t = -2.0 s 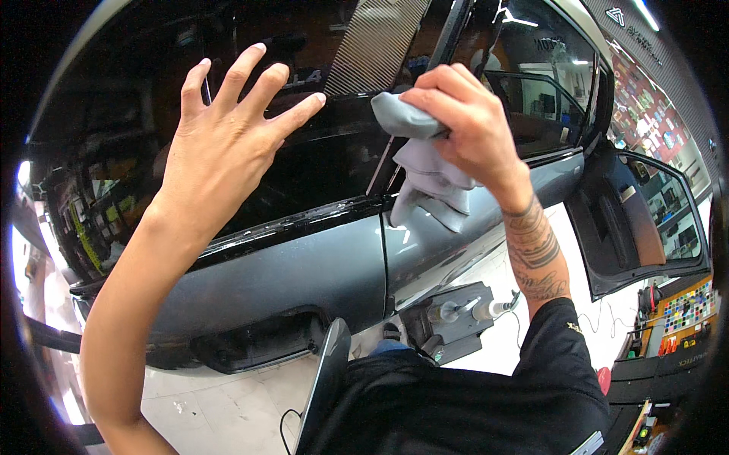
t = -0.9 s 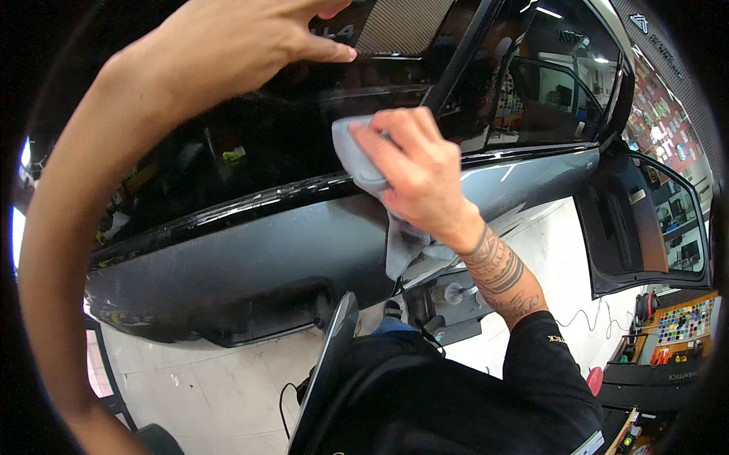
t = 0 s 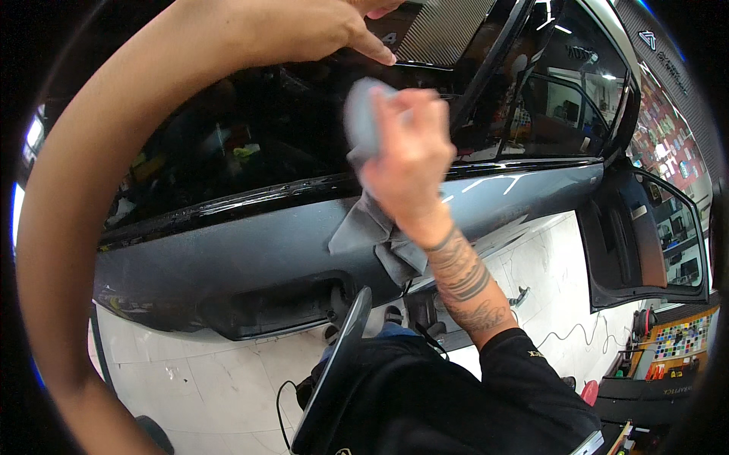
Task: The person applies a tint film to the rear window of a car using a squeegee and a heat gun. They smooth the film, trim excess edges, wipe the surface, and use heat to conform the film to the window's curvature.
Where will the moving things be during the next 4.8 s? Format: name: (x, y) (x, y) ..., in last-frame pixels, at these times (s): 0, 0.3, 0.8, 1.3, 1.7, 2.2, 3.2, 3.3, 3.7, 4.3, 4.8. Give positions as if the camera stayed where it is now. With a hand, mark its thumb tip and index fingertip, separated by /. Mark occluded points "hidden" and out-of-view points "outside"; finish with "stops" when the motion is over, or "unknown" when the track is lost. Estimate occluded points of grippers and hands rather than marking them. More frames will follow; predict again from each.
gray microfiber cloth: (367, 182) (293, 194) (312, 220) (164, 182) (157, 182) (156, 187) (152, 186) (152, 183) (150, 179) (148, 180) (211, 219)
slim metal utility knife: (590, 444) (590, 444) (590, 444) (504, 267) (406, 148) (361, 91) (329, 105) (325, 107) (320, 106) (338, 110) (349, 108)
left hand: (333, 43)/(387, 47) (338, 42)/(389, 53) (363, 244)/(318, 138) (160, 145)/(195, 69) (237, 140)/(287, 91) (227, 136)/(284, 89) (227, 135)/(279, 89) (226, 136)/(277, 90) (216, 137)/(277, 87) (210, 137)/(280, 88) (201, 134)/(279, 93)
right hand: (382, 145)/(376, 100) (301, 148)/(283, 108) (362, 174)/(312, 141) (539, 411)/(547, 441) (405, 173)/(399, 160) (351, 127)/(354, 125) (321, 140)/(332, 136) (317, 144)/(327, 141) (317, 142)/(328, 143) (344, 141)/(355, 141) (362, 138)/(370, 137)

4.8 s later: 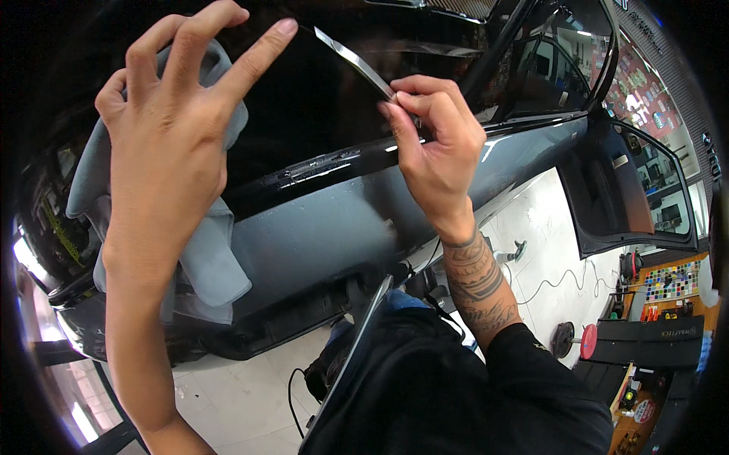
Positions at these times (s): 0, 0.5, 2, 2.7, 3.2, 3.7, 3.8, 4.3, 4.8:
gray microfiber cloth: (203, 233) (204, 232) (219, 232) (221, 228) (222, 223) (220, 218) (220, 218) (226, 215) (366, 175)
slim metal utility knife: (362, 68) (386, 66) (423, 55) (429, 53) (450, 49) (476, 51) (481, 53) (497, 58) (507, 61)
left hand: (170, 121)/(280, 48) (167, 116)/(268, 55) (185, 134)/(272, 58) (179, 136)/(264, 57) (173, 133)/(262, 53) (169, 134)/(261, 56) (172, 134)/(265, 54) (167, 137)/(259, 45) (390, 79)/(388, 72)
right hand: (388, 102)/(399, 101) (413, 98)/(426, 94) (458, 65)/(471, 66) (459, 63)/(473, 62) (480, 60)/(491, 59) (501, 62)/(511, 62) (504, 64)/(515, 63) (517, 69)/(526, 68) (524, 71)/(533, 69)

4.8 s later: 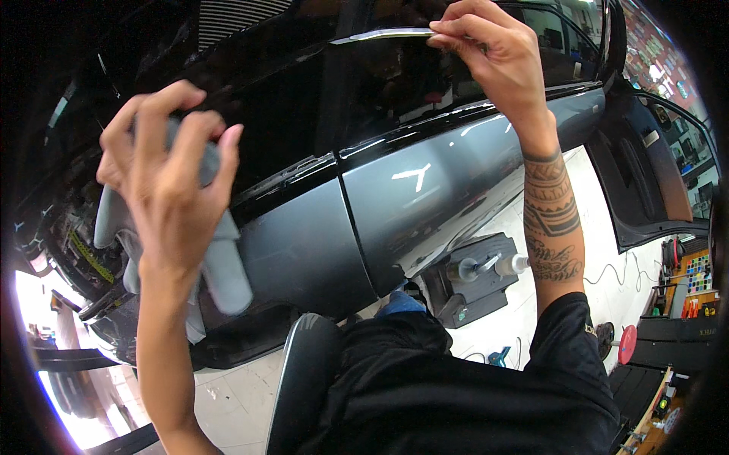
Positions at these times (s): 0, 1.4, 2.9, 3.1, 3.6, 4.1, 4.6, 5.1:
gray microfiber cloth: (211, 239) (238, 193) (232, 208) (229, 206) (230, 221) (231, 228) stops
slim metal utility knife: (393, 33) (430, 5) (377, 76) (308, 91) (304, 81) (347, 50) (319, 80) (297, 94)
left hand: (226, 132)/(212, 132) (293, 67)/(312, 46) (267, 92)/(277, 70) (266, 98)/(274, 75) (271, 98)/(275, 75) (277, 90)/(285, 71) (277, 93)/(281, 73) (278, 99)/(283, 77)
right hand: (434, 36)/(443, 28) (417, 41)/(400, 39) (323, 84)/(326, 64) (322, 75)/(331, 50) (321, 68)/(321, 58) (311, 70)/(312, 75) (323, 69)/(333, 55) (319, 69)/(324, 65)

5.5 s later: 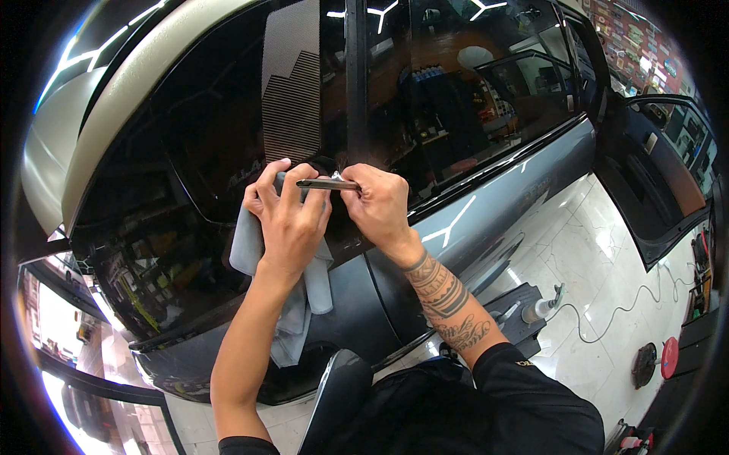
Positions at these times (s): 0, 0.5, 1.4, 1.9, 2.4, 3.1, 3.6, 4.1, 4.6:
gray microfiber cloth: (294, 287) (294, 288) (294, 291) (293, 290) (294, 292) (254, 326) (241, 368) (180, 422) (189, 443)
slim metal utility knife: (330, 184) (338, 202) (338, 193) (326, 186) (326, 173) (267, 293) (223, 363) (274, 358) hidden
left hand: (320, 196)/(321, 185) (313, 202)/(315, 186) (309, 202)/(311, 191) (310, 199)/(308, 194) (311, 201)/(311, 188) (223, 267)/(220, 260) (223, 293)/(217, 289) (137, 410)/(137, 410) (148, 406)/(150, 402)
right hand: (347, 183)/(347, 177) (347, 179)/(347, 172) (347, 178)/(353, 171) (343, 179)/(352, 175) (345, 180)/(351, 177) (294, 286)/(294, 281) (245, 349)/(240, 341) (305, 345)/(298, 332) outside

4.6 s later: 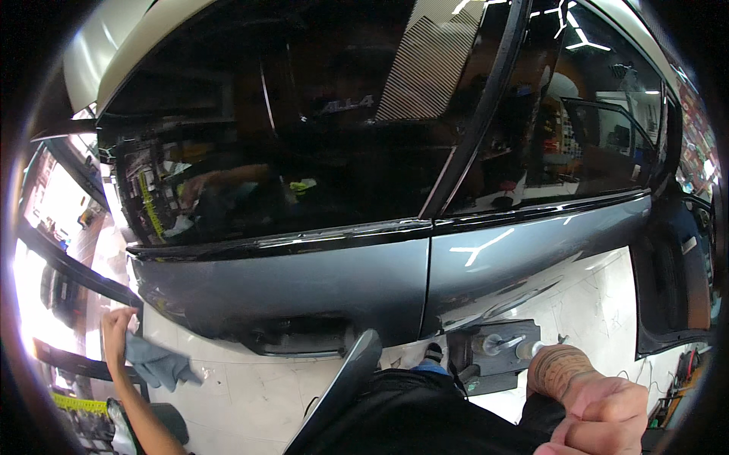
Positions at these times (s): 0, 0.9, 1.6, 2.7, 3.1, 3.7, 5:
gray microfiber cloth: (157, 363) (468, 306) (426, 284) (500, 179) (485, 225) (414, 294) (461, 225)
left hand: (127, 313)/(131, 309) (152, 279)/(151, 239) (394, 267)/(397, 248) (325, 281)/(342, 235) (322, 268)/(345, 251) (390, 245)/(391, 233) (472, 180)/(477, 145)
right hand: outside (510, 277)/(495, 244) (435, 287)/(426, 229) (509, 186)/(483, 161) (487, 223)/(470, 198) (472, 304)/(470, 232) (485, 244)/(482, 218)

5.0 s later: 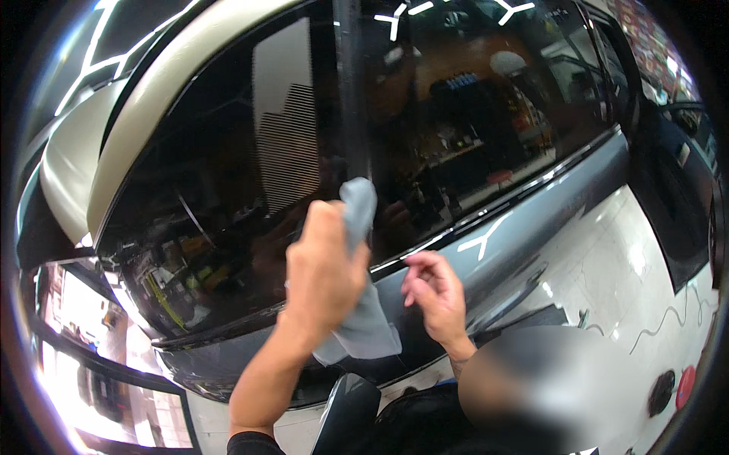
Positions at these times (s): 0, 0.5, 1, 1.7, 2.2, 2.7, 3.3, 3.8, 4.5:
gray microfiber cloth: (359, 284) (367, 196) (379, 283) (313, 387) (245, 442) hidden hidden outside outside
left hand: (361, 238)/(345, 210) (353, 343)/(362, 319) (269, 285)/(268, 254) (304, 369)/(350, 354) (102, 364)/(163, 396) unknown
right hand: (407, 285)/(405, 258) (382, 185)/(353, 163) (382, 275)/(354, 248) outside (666, 387)/(657, 367) unknown

